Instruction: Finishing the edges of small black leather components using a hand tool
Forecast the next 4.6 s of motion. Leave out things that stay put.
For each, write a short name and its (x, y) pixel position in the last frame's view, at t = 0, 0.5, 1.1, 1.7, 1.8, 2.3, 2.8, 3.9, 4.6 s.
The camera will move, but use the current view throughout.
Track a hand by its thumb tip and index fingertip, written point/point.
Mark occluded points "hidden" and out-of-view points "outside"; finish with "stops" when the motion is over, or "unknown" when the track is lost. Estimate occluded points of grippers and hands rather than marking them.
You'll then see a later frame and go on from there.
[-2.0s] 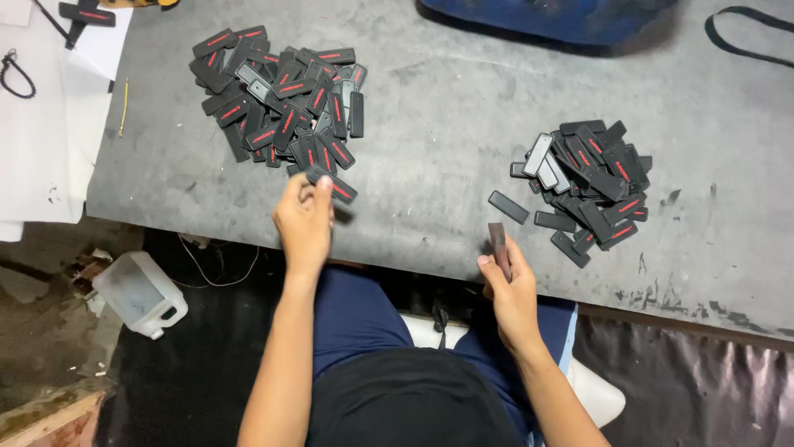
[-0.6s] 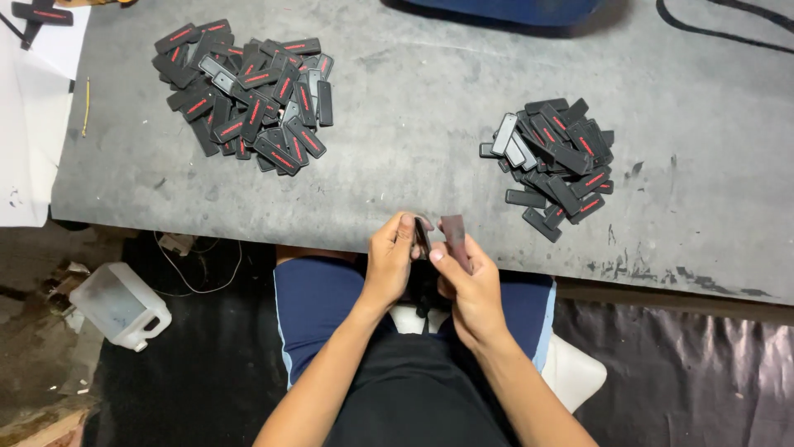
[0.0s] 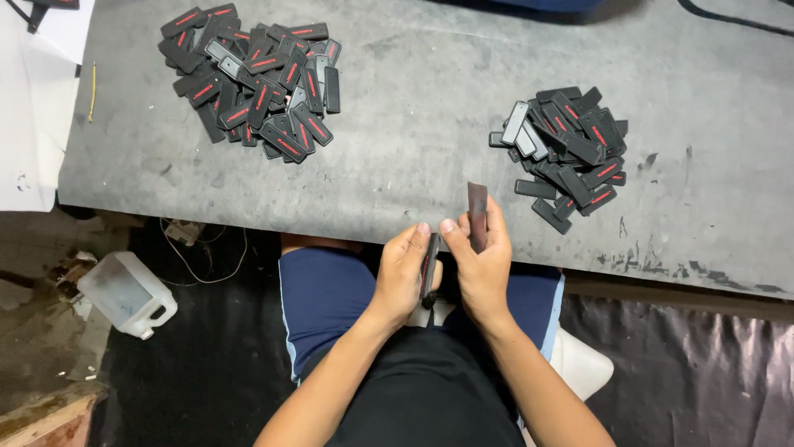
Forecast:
black leather tag with red stripe: (429, 264) (422, 275) (424, 280) (425, 278) (429, 268) (427, 282) (426, 282) (425, 274) (428, 264)
brown sandpaper strip: (478, 215) (438, 250) (439, 255) (442, 253) (422, 303) (440, 267) (446, 255) (444, 250) (424, 297)
right hand: (445, 223)/(470, 192) (443, 259)/(433, 239) (454, 263)/(439, 244) (455, 265)/(443, 243) (446, 313)/(415, 296) (456, 279)/(437, 264) (458, 264)/(444, 246) (457, 262)/(443, 243) (454, 318)/(419, 289)

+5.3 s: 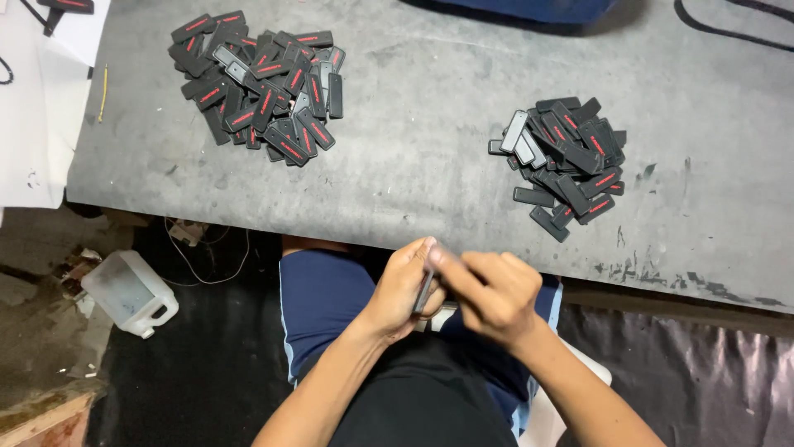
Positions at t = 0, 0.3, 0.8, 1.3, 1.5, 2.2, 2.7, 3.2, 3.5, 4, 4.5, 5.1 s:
black leather tag with red stripe: (424, 286) (422, 284) (419, 282) (426, 271) (427, 270) (419, 287) (426, 283) (427, 282) (428, 292) (422, 281) (431, 265) (434, 271)
brown sandpaper strip: (438, 263) (434, 267) (434, 265) (420, 300) (423, 292) (437, 259) (507, 207) (456, 252) (474, 230) (466, 271) (475, 278) (453, 278)
left hand: (432, 238)/(435, 266) (430, 236)/(434, 264) (428, 232)/(435, 266) (430, 235)/(437, 264) (431, 235)/(436, 269) (426, 238)/(435, 270) (428, 240)/(437, 272) (426, 238)/(434, 271) (430, 243)/(439, 277) (415, 237)/(424, 267) (434, 261)/(435, 255) (441, 269)/(443, 275)
right hand: (459, 284)/(436, 258) (459, 295)/(432, 263) (459, 289)/(430, 260) (446, 322)/(413, 291) (445, 324)/(419, 285) (459, 283)/(436, 252) (505, 210)/(497, 184) (418, 301)/(452, 215) (439, 262)/(474, 195) (428, 317)/(469, 233) (472, 289)/(466, 251) (467, 288)/(459, 265)

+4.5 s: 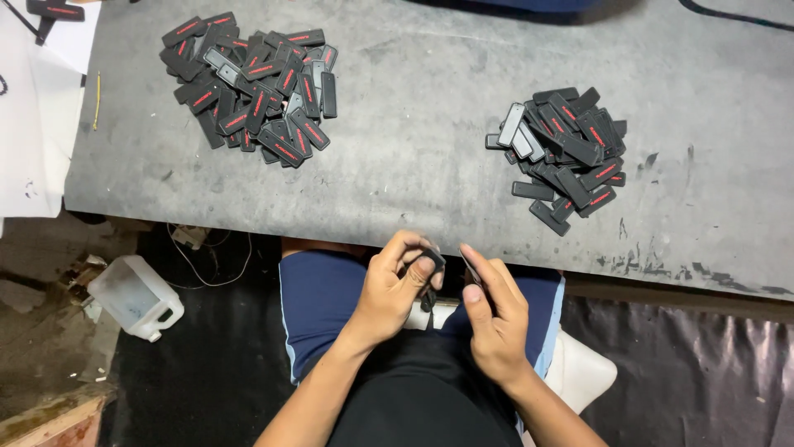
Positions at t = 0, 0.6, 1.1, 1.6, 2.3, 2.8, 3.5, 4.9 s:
brown sandpaper strip: (474, 276) (451, 276) (449, 272) (453, 269) (452, 277) (451, 275) (452, 271) (492, 279)
left hand: (431, 260)/(433, 254) (439, 268)/(441, 274) (451, 274)/(455, 274) (456, 276)/(458, 278) (442, 266)/(445, 269) (442, 264)/(443, 270) (457, 280)/(457, 287) (406, 272)/(418, 284)
right hand: (470, 288)/(464, 249) (465, 287)/(456, 264) (463, 285)/(454, 262) (465, 285)/(456, 258) (464, 291)/(455, 265) (465, 290)/(454, 266) (464, 285)/(454, 259) (487, 303)/(491, 249)

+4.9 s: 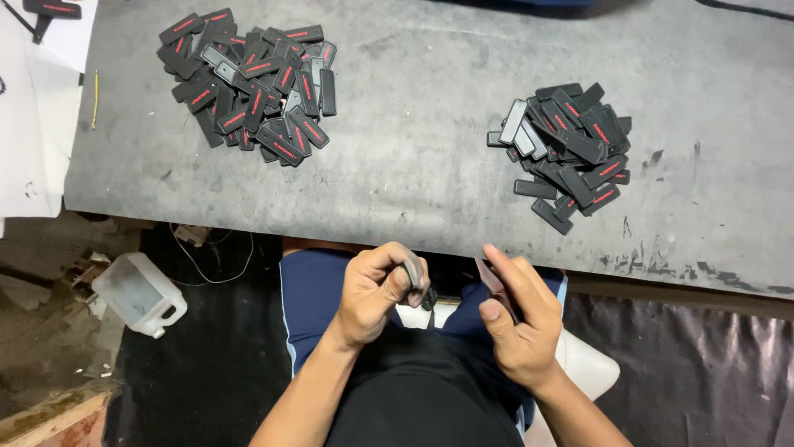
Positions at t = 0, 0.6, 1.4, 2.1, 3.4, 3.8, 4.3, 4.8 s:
black leather tag with red stripe: (413, 272) (439, 307) (410, 265) (421, 263) (420, 279) (414, 268) stops
brown sandpaper strip: (493, 281) (480, 237) (413, 310) (411, 297) (438, 253) (401, 303) (402, 302) (412, 283)
left hand: (404, 275)/(416, 286) (458, 308)/(453, 316) (404, 225)/(408, 260) (422, 232)/(428, 260) (427, 240)/(431, 268) (418, 237)/(421, 264) stops
right hand: (487, 305)/(491, 250) (468, 260)/(468, 209) (419, 324)/(411, 294) (422, 311)/(405, 286) (448, 264)/(434, 240) (419, 315)/(398, 294) (419, 318)/(399, 297) (430, 296)/(409, 274)

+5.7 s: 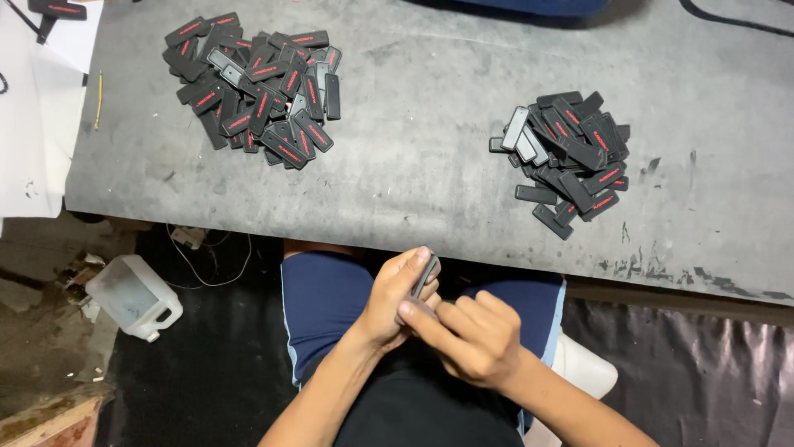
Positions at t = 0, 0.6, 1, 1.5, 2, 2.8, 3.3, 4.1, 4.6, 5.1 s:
black leather tag with red stripe: (421, 281) (420, 287) (416, 301) (424, 294) (432, 300) (432, 307) (431, 300) (440, 279) stops
brown sandpaper strip: (409, 315) (413, 319) (432, 279) (495, 226) (477, 248) (451, 306) (451, 306) (460, 287) stops
left hand: (428, 247)/(425, 281) (426, 253)/(427, 284) (425, 255)/(429, 283) (431, 253)/(430, 287) (432, 260)/(441, 291) (450, 311)/(451, 309) (438, 297)/(441, 300) (447, 272)/(453, 282) (446, 277)/(452, 287) (448, 279)/(455, 289)
right hand: (431, 330)/(407, 304) (437, 331)/(411, 302) (450, 302)/(430, 274) (494, 232)/(484, 200) (432, 294)/(481, 213) (463, 320)/(453, 298) (462, 322)/(452, 298) (469, 300)/(457, 273) stops

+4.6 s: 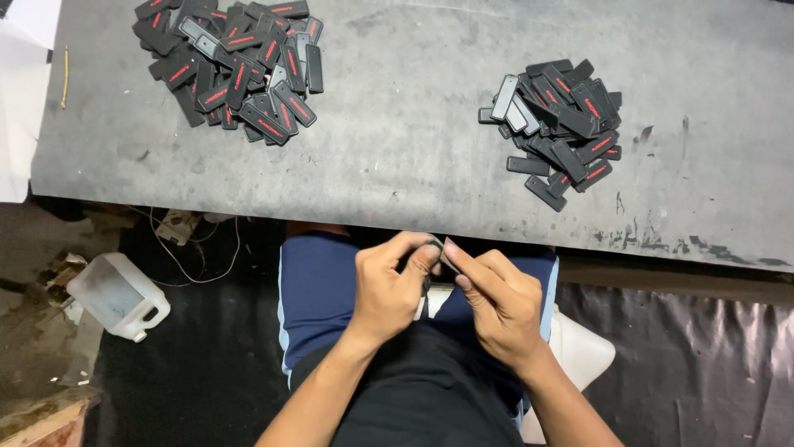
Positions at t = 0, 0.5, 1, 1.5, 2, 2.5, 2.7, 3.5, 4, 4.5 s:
black leather tag with red stripe: (429, 250) (430, 251) (421, 260) (428, 284) (415, 259) (271, 77) (284, 81) stops
brown sandpaper strip: (450, 257) (448, 256) (464, 279) (476, 276) (468, 276) (486, 247) (534, 230) (589, 126) (632, 125) (496, 188)
small bunch of black leather tags: hidden hidden hidden hidden hidden hidden (599, 118) (592, 111) (603, 109) (470, 176)
left hand: (435, 242)/(441, 253) (437, 245)/(444, 257) (420, 260)/(426, 271) (445, 285)/(442, 281) (408, 250)/(409, 255) (247, 91)/(217, 73) (331, 169)/(339, 185) (388, 230)/(380, 263) stops
right hand: (462, 272)/(447, 247) (458, 271)/(443, 243) (475, 299)/(467, 274) (454, 287)/(476, 232) (448, 277)/(471, 239) (478, 258)/(479, 230) (521, 233)/(532, 210) (568, 139)/(580, 108) (596, 128)/(611, 124) (472, 186)/(492, 164)

